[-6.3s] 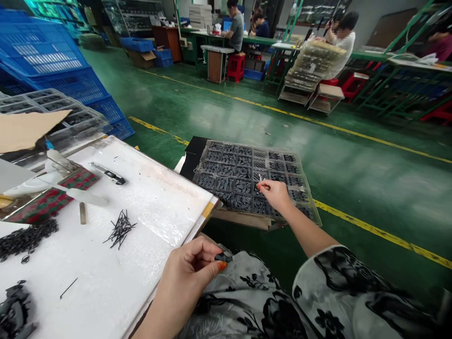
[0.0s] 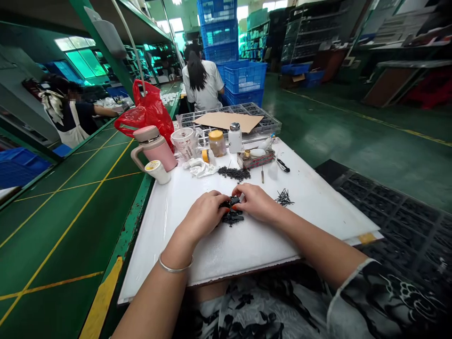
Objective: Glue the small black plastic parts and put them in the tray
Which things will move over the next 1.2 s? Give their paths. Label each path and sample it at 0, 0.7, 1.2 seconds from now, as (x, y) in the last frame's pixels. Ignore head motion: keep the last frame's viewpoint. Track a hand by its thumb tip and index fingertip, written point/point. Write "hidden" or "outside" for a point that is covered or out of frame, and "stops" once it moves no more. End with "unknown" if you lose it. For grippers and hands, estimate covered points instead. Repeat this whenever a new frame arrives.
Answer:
bunch of small black plastic parts: (225, 203) (223, 207) (215, 191)
bunch of small black plastic parts: (235, 200) (239, 205) (249, 199)
left hand: (226, 208)/(233, 199) (222, 210)/(232, 206) (226, 195)/(224, 190)
right hand: (234, 206)/(233, 197) (238, 214)/(233, 205) (243, 205)/(241, 202)

